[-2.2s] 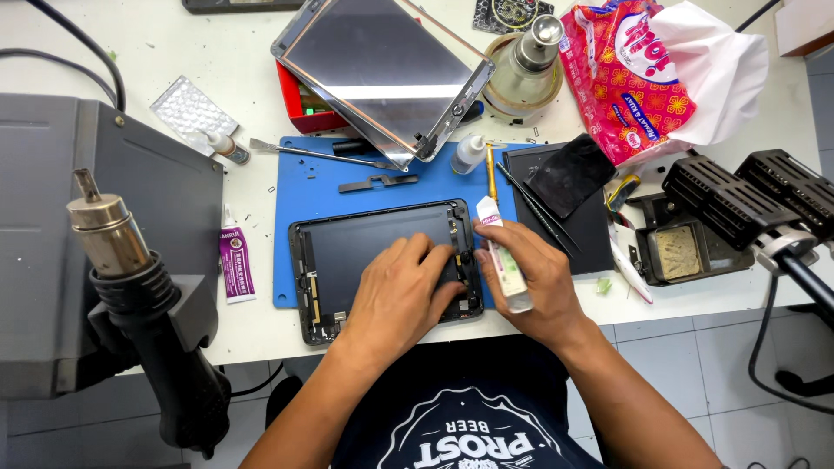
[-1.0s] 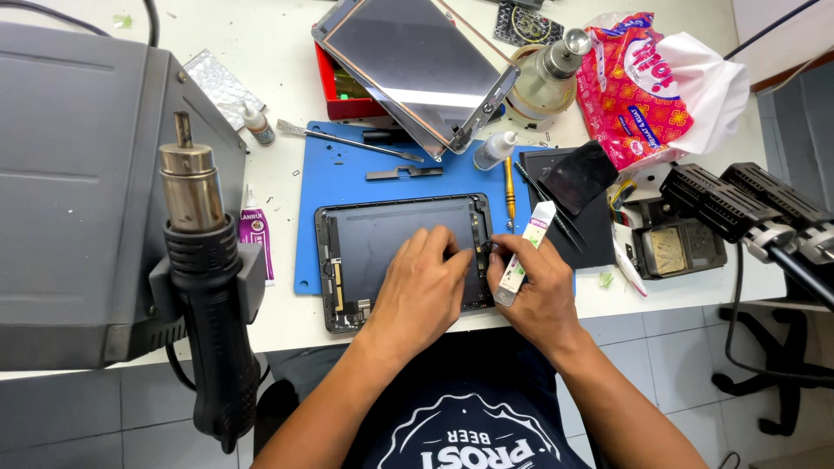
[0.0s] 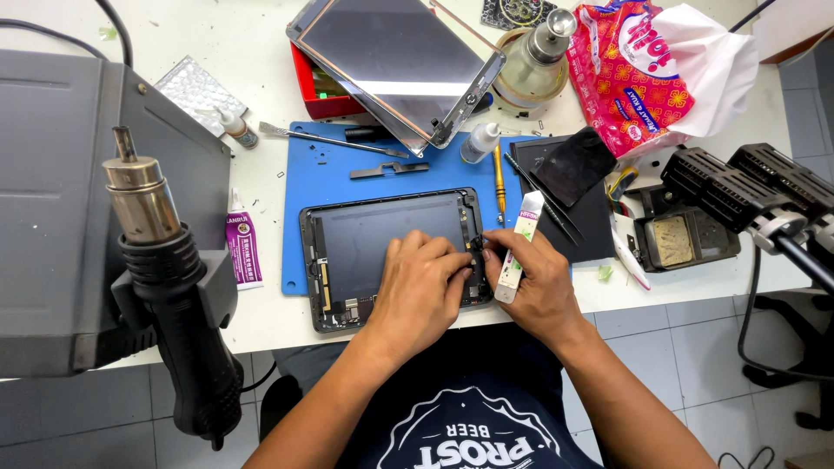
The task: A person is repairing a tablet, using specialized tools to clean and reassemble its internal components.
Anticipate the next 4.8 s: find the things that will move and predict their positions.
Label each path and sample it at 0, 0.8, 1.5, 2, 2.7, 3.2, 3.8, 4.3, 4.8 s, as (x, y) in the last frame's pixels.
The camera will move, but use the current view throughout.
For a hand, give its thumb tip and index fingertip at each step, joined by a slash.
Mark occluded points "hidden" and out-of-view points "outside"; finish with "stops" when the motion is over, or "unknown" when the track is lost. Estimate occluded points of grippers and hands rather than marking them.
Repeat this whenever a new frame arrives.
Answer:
opened tablet chassis: (394, 259) (393, 257) (397, 258) (397, 259) (397, 256) (400, 256) (405, 266) (441, 331) (427, 338)
flat metal pry tool with white and purple label: (519, 248) (506, 246) (517, 240) (517, 246) (517, 248) (516, 244) (527, 230) (530, 223) (527, 219)
small black flex cable: (470, 236) (470, 232) (470, 228) (469, 227) (470, 225) (473, 230) (480, 221) (480, 233) (456, 241)
left hand: (466, 272)/(469, 266) (470, 245)/(461, 249) (447, 260)/(445, 234) (466, 251)/(466, 243) (457, 247)/(463, 234) (436, 319)/(404, 207) (462, 335)/(410, 218) (430, 269)/(405, 206) (389, 262)/(419, 207)
right hand: (490, 250)/(484, 236) (475, 259)/(469, 231) (479, 246)/(477, 234) (481, 249)/(480, 238) (480, 252)/(480, 241) (472, 262)/(477, 233) (474, 258)/(492, 205) (492, 251)/(489, 219) (480, 266)/(485, 213)

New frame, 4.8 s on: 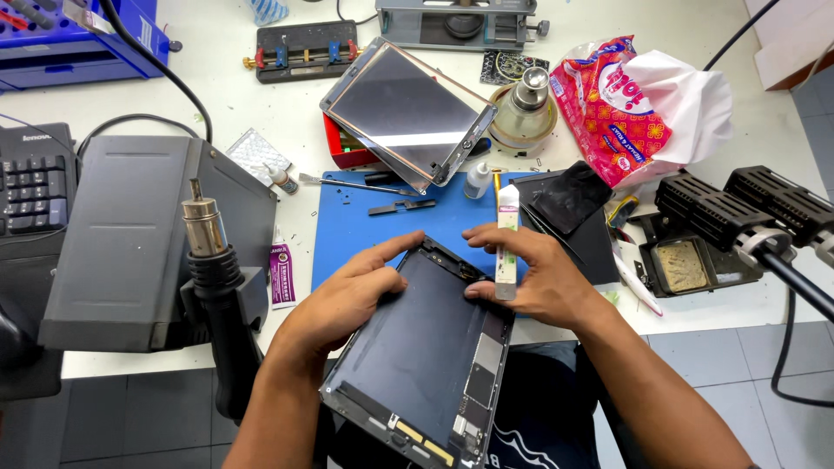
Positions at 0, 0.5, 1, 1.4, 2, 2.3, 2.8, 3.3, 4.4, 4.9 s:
opened tablet chassis: (422, 349) (432, 349) (433, 345) (430, 348) (433, 348) (435, 349) (429, 349) (427, 353) (434, 358) (436, 360)
flat metal pry tool with white and purple label: (507, 242) (471, 251) (470, 256) (469, 258) (469, 255) (471, 255) (472, 255) (468, 251) (453, 255) (454, 251)
right hand: (467, 284)/(470, 238) (449, 280)/(440, 263) (451, 274)/(437, 268) (449, 272)/(437, 265) (446, 272)/(436, 266) (448, 270)/(438, 267) (448, 266)/(440, 263) (441, 265)/(435, 259) (439, 265)/(430, 264) (433, 262)/(426, 258)

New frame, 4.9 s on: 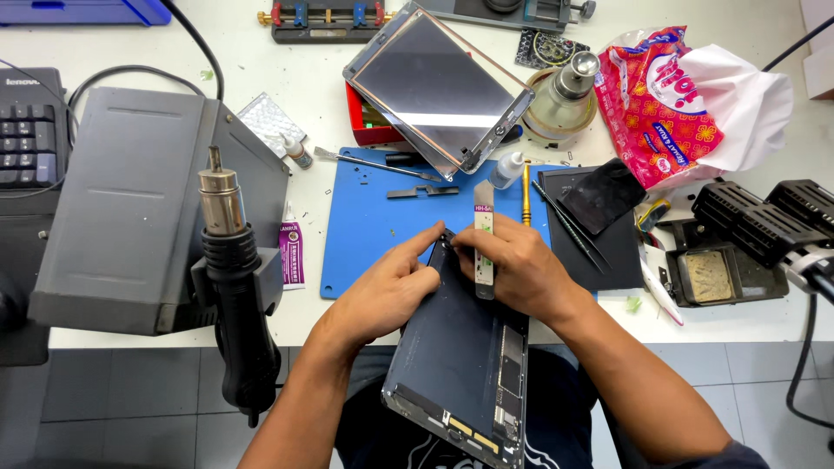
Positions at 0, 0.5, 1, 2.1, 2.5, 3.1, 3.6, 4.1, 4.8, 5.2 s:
opened tablet chassis: (457, 352) (446, 340) (449, 318) (470, 313) (471, 305) (459, 296) (452, 282) (454, 282) (452, 291) (449, 292)
flat metal pry tool with white and purple label: (483, 240) (492, 230) (537, 224) (523, 230) (529, 227) (546, 222) (554, 239) (552, 237) (546, 243) (545, 244)
left hand: (421, 282)/(446, 225) (422, 271)/(445, 222) (427, 257)/(457, 205) (453, 262)/(483, 203) (450, 260)/(483, 198) (438, 252)/(457, 195) (430, 237)/(427, 224) (474, 225)/(473, 216) (470, 231)/(461, 226) (470, 222)/(460, 226)
right hand: (458, 249)/(454, 244) (465, 241)/(462, 236) (496, 233)/(495, 223) (490, 222)/(484, 219) (489, 225)/(494, 214) (497, 227)/(505, 210) (520, 244)/(525, 221) (521, 247)/(518, 227) (515, 249)/(512, 231) (514, 248)/(510, 230)

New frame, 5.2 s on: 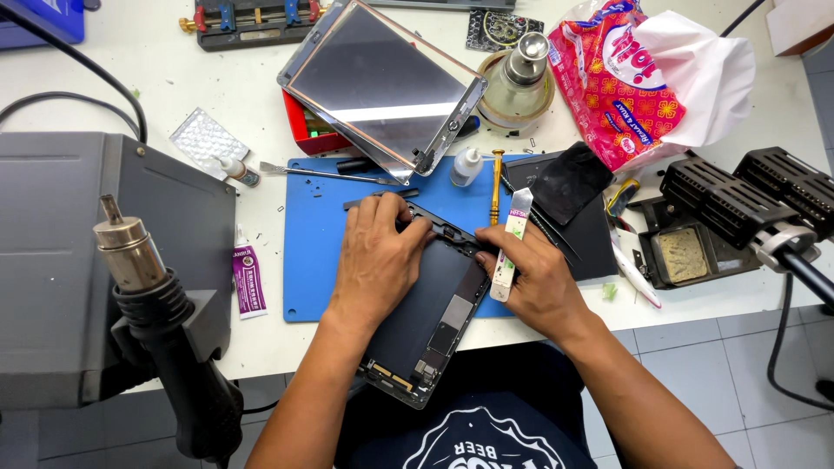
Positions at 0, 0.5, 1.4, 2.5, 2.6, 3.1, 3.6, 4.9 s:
opened tablet chassis: (417, 305) (417, 304) (416, 308) (410, 314) (413, 319) (414, 318) (414, 318) (420, 323)
flat metal pry tool with white and purple label: (511, 245) (511, 243) (510, 243) (489, 310) (498, 310) (536, 287) (547, 278) (543, 285)
small black flex cable: (447, 237) (449, 238) (455, 238) (454, 230) (455, 227) stops
left hand: (431, 228)/(422, 233) (446, 241)/(433, 234) (445, 227)/(435, 232) (444, 227)/(437, 228) (442, 223)/(437, 225) (443, 214)/(437, 221) (440, 217)/(435, 227) (442, 221)/(436, 232)
right hand: (479, 251)/(473, 233) (479, 250)/(473, 232) (481, 250)/(473, 231) (451, 327)/(453, 314) (455, 326)/(460, 318) (476, 309)/(483, 294) (493, 304)/(494, 282) (494, 310)/(498, 292)

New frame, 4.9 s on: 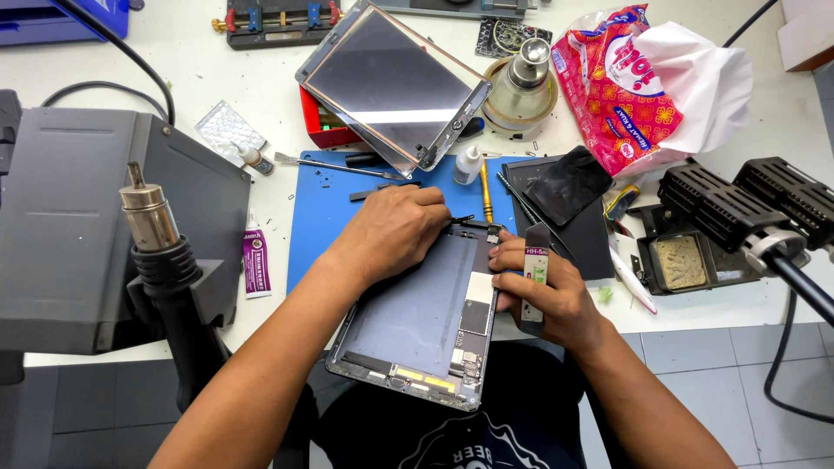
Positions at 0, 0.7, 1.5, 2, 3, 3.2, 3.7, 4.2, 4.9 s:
opened tablet chassis: (414, 310) (417, 309) (412, 309) (411, 309) (408, 307) (409, 306) (401, 298) (403, 286) (404, 283)
flat metal pry tool with white and purple label: (534, 278) (536, 278) (533, 281) (526, 280) (523, 281) (524, 280) (501, 285) (496, 281) (487, 214)
small black flex cable: (460, 219) (461, 216) (459, 225) (457, 217) (452, 203) (453, 206) (442, 216) (430, 216) (421, 213)
left hand: (443, 215)/(437, 226) (441, 215)/(438, 224) (441, 225)/(442, 230) (437, 218)/(434, 227) (438, 210)/(431, 216) (439, 214)/(436, 219) (426, 241)/(431, 229) (402, 227)/(410, 213) (387, 224)/(393, 208)
right hand: (485, 299)/(490, 283) (488, 296)/(491, 282) (486, 297)/(489, 284) (483, 300)/(487, 287) (482, 300)/(487, 289) (481, 302)/(487, 289) (466, 301)/(471, 290) (457, 302)/(465, 287) (458, 219)/(457, 207)

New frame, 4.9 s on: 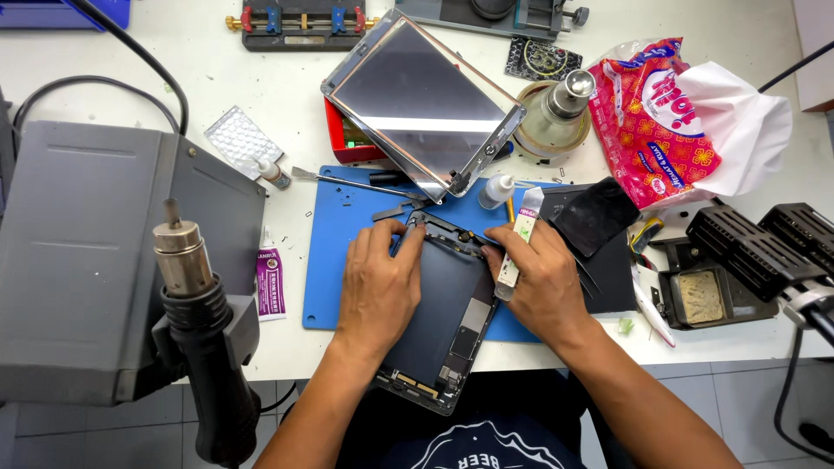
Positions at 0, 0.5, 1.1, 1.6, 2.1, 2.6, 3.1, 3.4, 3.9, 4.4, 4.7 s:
flat metal pry tool with white and purple label: (519, 244) (507, 245) (530, 256) (534, 252) (537, 250) (550, 258) (538, 261) (530, 260) (541, 257) (537, 269) (536, 269)
small black flex cable: (450, 238) (448, 249) (448, 250) (457, 252) (457, 253) (423, 254) (405, 245) (410, 246) (433, 260) (452, 268) (455, 272)
left hand: (414, 248)/(421, 231) (421, 263)/(435, 250) (429, 258)/(431, 253) (445, 248)/(439, 240) (440, 250)/(436, 249) (415, 253)/(412, 253) (395, 246)/(393, 249) (397, 246)/(393, 249) (427, 255)/(421, 260) (437, 263)/(443, 268) (442, 270)/(448, 271)
right hand: (487, 246)/(488, 234) (482, 244)/(475, 236) (493, 257)/(487, 250) (493, 262)/(494, 247) (494, 260)/(499, 228) (504, 263)/(507, 241) (490, 265)/(495, 246) (481, 264)/(486, 246) (494, 258)/(498, 239) (484, 276)/(493, 253) (485, 278)/(493, 253)

